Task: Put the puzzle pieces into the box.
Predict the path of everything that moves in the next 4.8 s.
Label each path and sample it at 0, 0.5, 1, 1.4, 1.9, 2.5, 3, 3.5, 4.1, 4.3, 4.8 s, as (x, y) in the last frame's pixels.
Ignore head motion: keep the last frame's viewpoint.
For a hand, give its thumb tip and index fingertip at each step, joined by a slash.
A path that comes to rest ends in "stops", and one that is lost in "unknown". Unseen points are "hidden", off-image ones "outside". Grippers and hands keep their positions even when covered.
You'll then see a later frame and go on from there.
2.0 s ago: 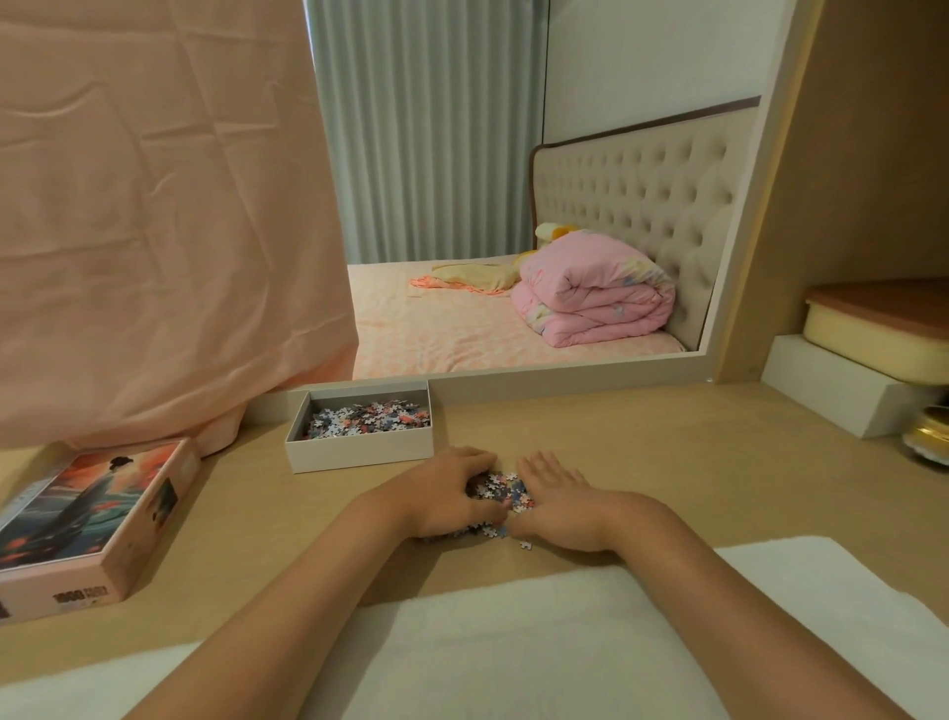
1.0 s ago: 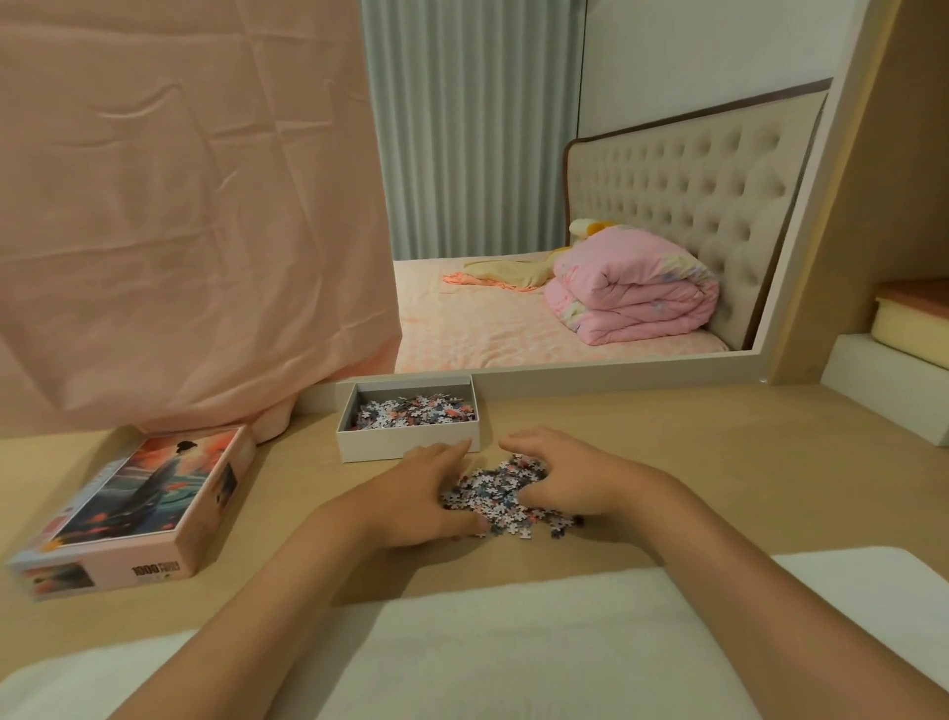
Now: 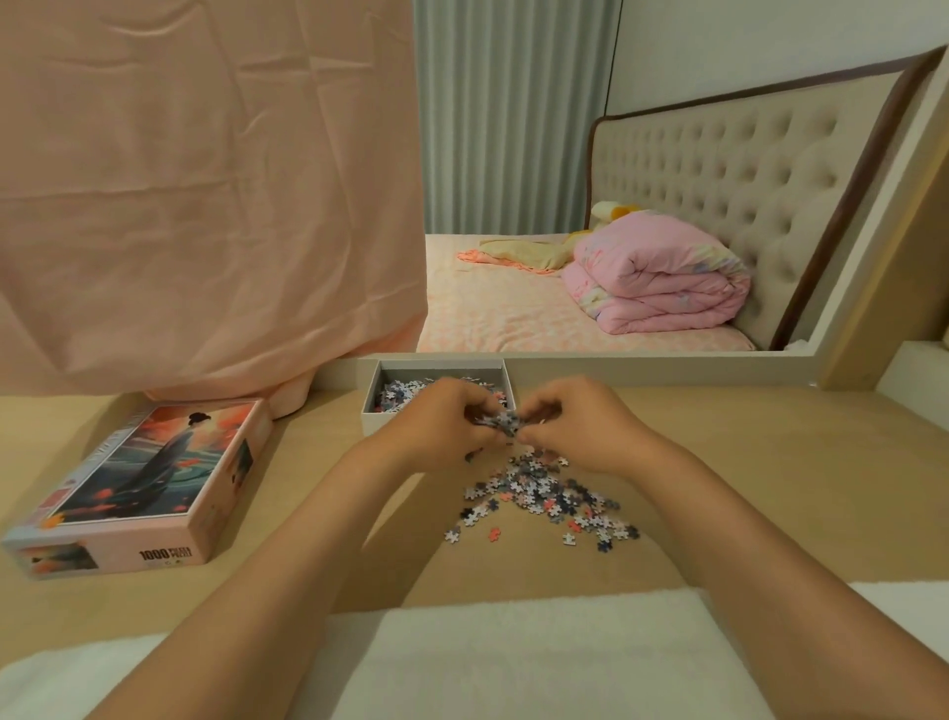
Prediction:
loose jigsaw puzzle pieces: (501, 422) (446, 391) (536, 497) (536, 497) (536, 497) (552, 497) (540, 495) (519, 493) (515, 480) (507, 483) (509, 459)
left hand: (507, 437)/(502, 429) (428, 392)/(429, 367) (438, 414)/(442, 388) (438, 428)/(435, 382) (469, 414)/(473, 394) (526, 508)/(527, 484) (565, 525)/(558, 450) (487, 516)/(492, 459) (521, 503)/(522, 460) (515, 515)/(519, 465) (506, 460)/(508, 451)
right hand: (519, 433)/(515, 423) (458, 378)/(447, 368) (451, 405)/(447, 393) (437, 415)/(439, 388) (519, 389)/(493, 396) (592, 497)/(564, 448) (569, 499)/(549, 472) (548, 520)/(542, 462) (517, 517)/(507, 454) (516, 502)/(501, 466) (516, 465)/(514, 455)

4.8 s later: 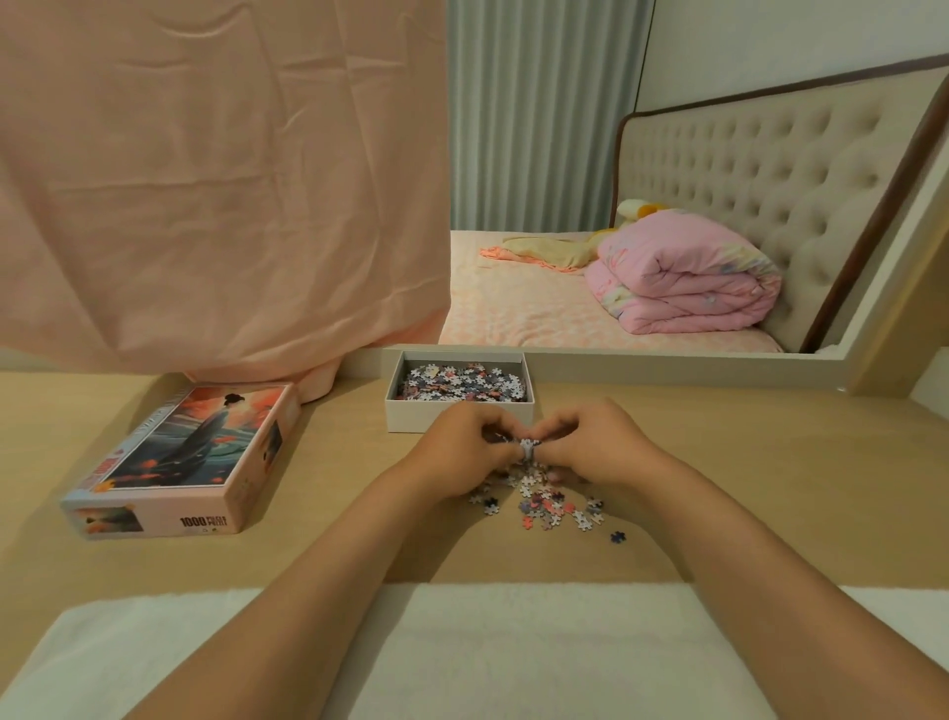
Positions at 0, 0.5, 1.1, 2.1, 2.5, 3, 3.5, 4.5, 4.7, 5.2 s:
loose jigsaw puzzle pieces: (526, 450) (474, 369) (532, 491) (549, 493) (542, 484) (522, 482) (520, 479) (506, 393) (487, 359) (466, 379)
left hand: (523, 449)/(526, 440) (467, 366)/(475, 354) (464, 404)/(468, 365) (554, 500)/(539, 445) (559, 501)/(561, 463) (543, 517)/(523, 447) (526, 511)/(502, 468) (509, 398)/(504, 388) (491, 361)/(484, 354) (458, 385)/(468, 379)
right hand: (533, 455)/(532, 446) (486, 371)/(476, 359) (476, 395)/(461, 392) (602, 528)/(577, 463) (559, 491)/(558, 474) (536, 495)/(533, 457) (524, 527)/(536, 482) (507, 401)/(509, 389) (485, 362)/(485, 351) (481, 373)/(468, 373)

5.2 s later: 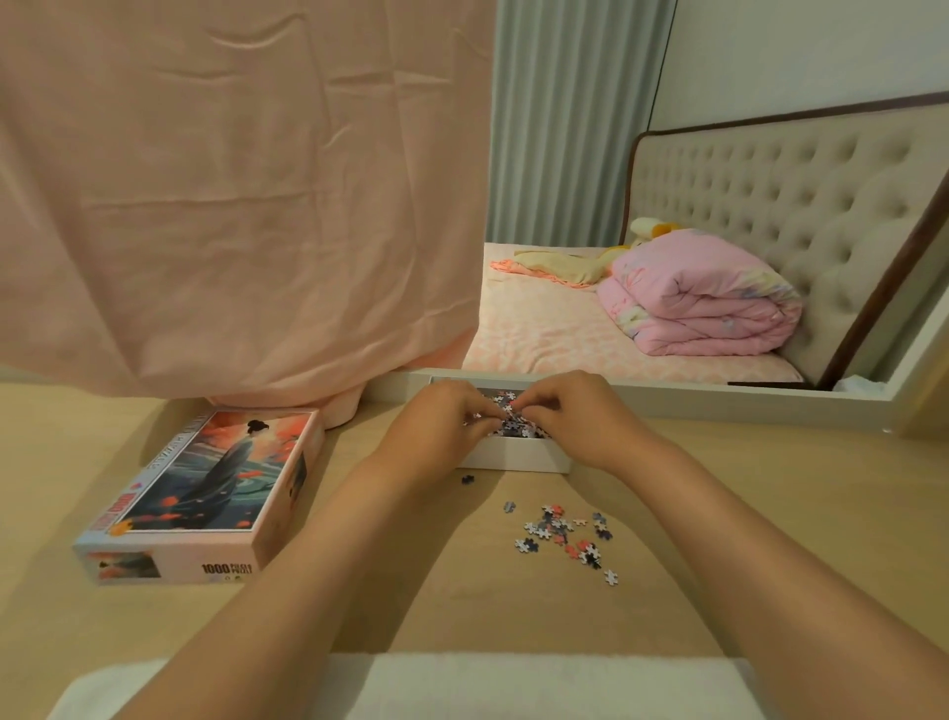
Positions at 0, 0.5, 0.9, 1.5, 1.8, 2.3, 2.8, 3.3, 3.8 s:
loose jigsaw puzzle pieces: (507, 414) (539, 480) (568, 540) (579, 541) (569, 531) (570, 523) (557, 511) (517, 389) (561, 527)
left hand: (499, 420)/(509, 413) (464, 433)/(483, 418) (503, 509)/(511, 503) (554, 533)/(554, 497) (549, 524)/(562, 499) (575, 542)/(573, 510) (557, 514)/(557, 510) (519, 394)/(515, 384) (501, 408)/(517, 397)
right hand: (523, 408)/(509, 407) (507, 506)/(503, 517) (559, 496)/(537, 484) (609, 559)/(590, 502) (577, 551)/(568, 508) (563, 543)/(564, 516) (565, 522)/(561, 518) (522, 395)/(516, 391) (562, 445)/(546, 441)

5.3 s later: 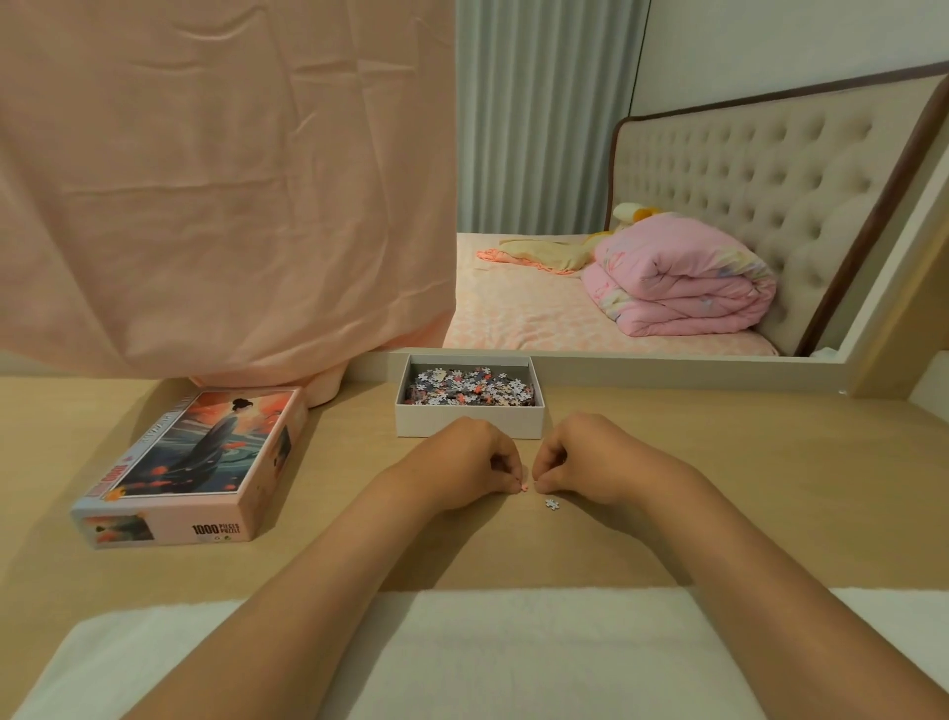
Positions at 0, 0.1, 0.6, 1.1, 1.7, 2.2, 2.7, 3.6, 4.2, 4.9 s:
loose jigsaw puzzle pieces: (529, 481) (528, 481) (479, 385) (542, 494) (548, 499) (552, 507) (538, 503) (473, 382) hidden hidden
white puzzle box base: (470, 396) (470, 396) (470, 396) (470, 396) (470, 396) (470, 396) (470, 396) (470, 399) (510, 426) (518, 438)
left hand: (521, 485)/(522, 481) (518, 476)/(519, 475) (458, 387)/(466, 385) (507, 430)/(513, 428) (538, 497)/(536, 486) (549, 514)/(550, 505) (515, 492)/(509, 484) (458, 367)/(457, 386) (488, 415)/(494, 389) (518, 438)/(507, 386)
right hand: (539, 486)/(534, 484) (538, 480)/(537, 484) (500, 379)/(491, 382) (535, 473)/(528, 461) (556, 467)/(535, 453) (563, 499)/(546, 490) (546, 508)/(528, 495) (488, 374)/(482, 379) (532, 455)/(513, 400) (518, 435)/(519, 406)

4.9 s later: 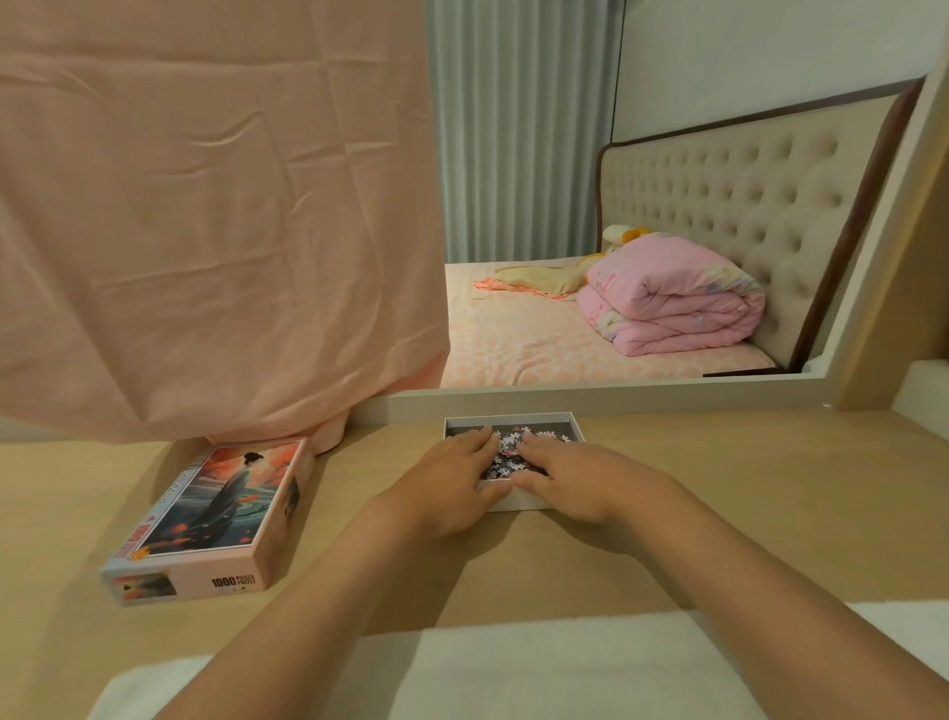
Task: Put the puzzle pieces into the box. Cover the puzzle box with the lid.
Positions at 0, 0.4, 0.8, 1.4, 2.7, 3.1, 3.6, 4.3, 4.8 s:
pink illustrated puzzle box lid: (215, 515) (215, 515) (224, 518) (312, 503) (509, 428) (503, 427) (503, 438) (501, 453) (511, 455)
left hand: (510, 475)/(499, 425) (416, 456)/(404, 411) (302, 501)/(285, 481) (322, 549)/(302, 464) (501, 452)/(474, 400) (496, 450)/(469, 400) (475, 396)/(474, 421) (486, 433)/(470, 402) (499, 467)/(479, 421)
right hand: (510, 472)/(511, 443) (467, 439)/(460, 447) (331, 508)/(297, 459) (346, 548)/(339, 471) (549, 447)/(539, 406) (546, 448)/(533, 407) (531, 417)/(526, 406) (519, 433)/(527, 402) (525, 481)/(541, 417)

